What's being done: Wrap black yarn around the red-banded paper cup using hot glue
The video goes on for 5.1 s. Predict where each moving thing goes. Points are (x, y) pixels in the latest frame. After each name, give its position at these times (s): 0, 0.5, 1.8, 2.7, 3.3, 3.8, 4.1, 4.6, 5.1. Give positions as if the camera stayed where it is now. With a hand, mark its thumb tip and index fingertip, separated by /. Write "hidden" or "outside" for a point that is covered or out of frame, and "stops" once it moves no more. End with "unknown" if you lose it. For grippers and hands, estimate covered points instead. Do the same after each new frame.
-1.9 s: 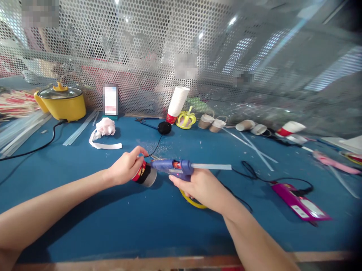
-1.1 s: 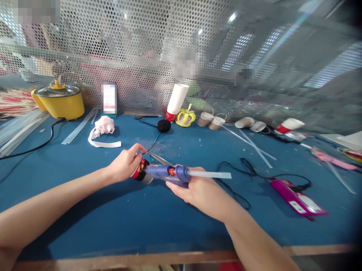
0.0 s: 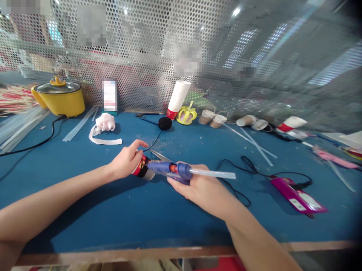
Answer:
red-banded paper cup wrapped in black yarn: (143, 169) (144, 169) (147, 159) (148, 168) (152, 172) (153, 172) (153, 171) (142, 153) (141, 153)
blue hot glue gun: (171, 170) (175, 164) hidden hidden (187, 146) stops
left hand: (141, 151)/(146, 148) (142, 152)/(147, 148) (141, 145)/(147, 138) (146, 152)/(150, 142) (148, 159)/(152, 154) (148, 160)/(154, 156) (147, 158)/(153, 154) (135, 136)/(138, 134) (135, 135)/(138, 135)
right hand: (170, 177)/(177, 184) (172, 173)/(176, 181) (161, 136)/(159, 148) (158, 133)/(158, 143) (153, 139)/(155, 150) (148, 145)/(153, 156) (146, 148)/(151, 157) (153, 138)/(152, 141) (140, 160)/(143, 141)

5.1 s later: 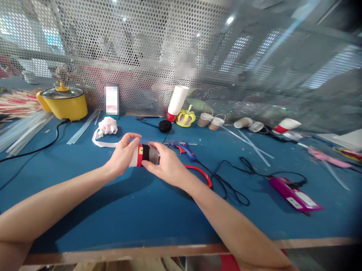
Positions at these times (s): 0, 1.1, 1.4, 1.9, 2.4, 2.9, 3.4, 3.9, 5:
red-banded paper cup wrapped in black yarn: (144, 155) (150, 170) (153, 176) (151, 172) stops
blue hot glue gun: (183, 148) (183, 148) (183, 148) (182, 147) (189, 146) (178, 164) (177, 168) (178, 167) (181, 164)
left hand: (138, 138)/(141, 138) (151, 153)/(153, 154) (155, 157)/(155, 164) (150, 155)/(147, 162) (148, 153)/(145, 159) (147, 151)/(144, 158) (147, 150)/(144, 158) (148, 153)/(145, 159) (148, 155)/(146, 161)
right hand: (143, 162)/(146, 143) (154, 171)/(153, 156) (166, 149)/(149, 158) (185, 152)/(186, 150) (184, 156)/(186, 157) (176, 172)/(179, 178) (176, 175)/(174, 176) (177, 175)/(175, 177) (177, 171)/(178, 177)

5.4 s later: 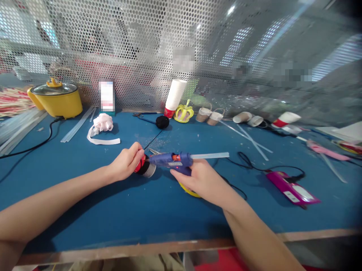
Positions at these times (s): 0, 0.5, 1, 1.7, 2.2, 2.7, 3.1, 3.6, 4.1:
blue hot glue gun: (174, 160) (170, 166) (174, 157) (174, 155) (174, 155) (173, 161) (171, 164) (173, 154) (170, 152)
right hand: (171, 168)/(172, 172) (172, 173)/(170, 176) (172, 166)/(177, 174) (170, 164)/(178, 174) (171, 165)/(179, 175) (172, 171)/(175, 176) (171, 173)/(172, 177) (170, 164)/(175, 171) (168, 163)/(170, 167)

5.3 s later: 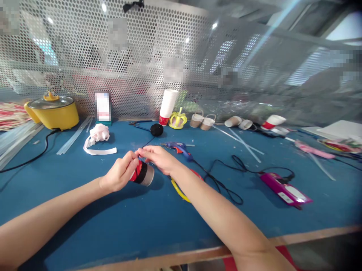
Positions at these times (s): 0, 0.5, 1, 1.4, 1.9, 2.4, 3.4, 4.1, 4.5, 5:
red-banded paper cup wrapped in black yarn: (142, 173) (142, 173) (144, 176) (143, 177) (144, 176) (143, 176) (142, 178) (145, 187) (144, 183) (145, 183)
black yarn ball: (157, 129) (157, 129) (157, 129) (157, 129) (157, 129) (157, 129) (157, 129) (153, 132) (149, 129) (144, 121)
left hand: (137, 160)/(135, 166) (137, 159)/(137, 161) (139, 164)/(139, 166) (138, 164)/(139, 166) (137, 165)/(139, 165) (137, 164)/(140, 164) (143, 162)/(146, 156) (149, 166)/(151, 173) (147, 163)/(150, 170) (147, 162)/(150, 169)
right hand: (138, 148)/(137, 157) (146, 145)/(147, 151) (142, 149)/(145, 155) (142, 152)/(143, 158) (138, 157)/(145, 162) (136, 158)/(144, 164) (145, 175)/(143, 162) (149, 135)/(154, 131) (152, 130)/(155, 129) (149, 111)/(152, 122)

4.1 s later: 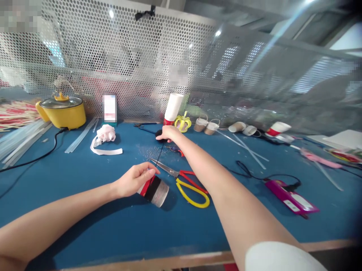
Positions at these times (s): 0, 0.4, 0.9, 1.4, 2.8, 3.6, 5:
red-banded paper cup wrapped in black yarn: (153, 189) (152, 185) (152, 184) (149, 178) (145, 173) stops
blue hot glue gun: (178, 151) (178, 151) (178, 151) (178, 151) (178, 162) (172, 172) (173, 172)
black yarn ball: (160, 135) (158, 132) (170, 132) stops
left hand: (157, 168)/(158, 175) (156, 165)/(157, 172) (155, 164)/(157, 171) (150, 158)/(150, 167) (143, 159)/(145, 159) stops
right hand: (154, 138)/(159, 134) (157, 132)/(160, 132) (155, 114)/(157, 125) unknown

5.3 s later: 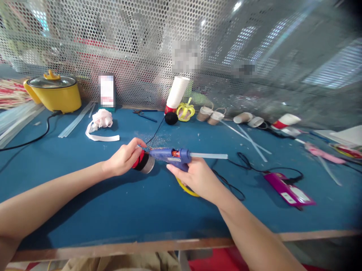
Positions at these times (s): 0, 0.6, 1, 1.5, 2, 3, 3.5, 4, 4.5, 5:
red-banded paper cup wrapped in black yarn: (143, 161) (143, 161) (143, 161) (142, 161) (142, 161) (147, 162) (146, 162) (148, 167) (151, 169) (151, 167)
blue hot glue gun: (173, 156) (173, 154) (173, 154) (171, 161) (174, 160) (191, 148) stops
left hand: (141, 148)/(145, 149) (142, 149)/(145, 149) (142, 149)/(146, 148) (141, 147)/(145, 144) (140, 147)/(145, 144) (142, 151)/(148, 142) (142, 147)/(147, 139) (144, 152)/(151, 143) (144, 156)/(152, 147) (143, 157)/(153, 147)
right hand: (168, 164)/(167, 166) (168, 163)/(169, 166) (168, 163)/(169, 167) (168, 170)/(167, 171) (169, 170)/(168, 170) (147, 139)/(145, 149) (155, 134)/(156, 139) (155, 135)/(157, 142) (152, 139)/(156, 146) (148, 143)/(153, 150)

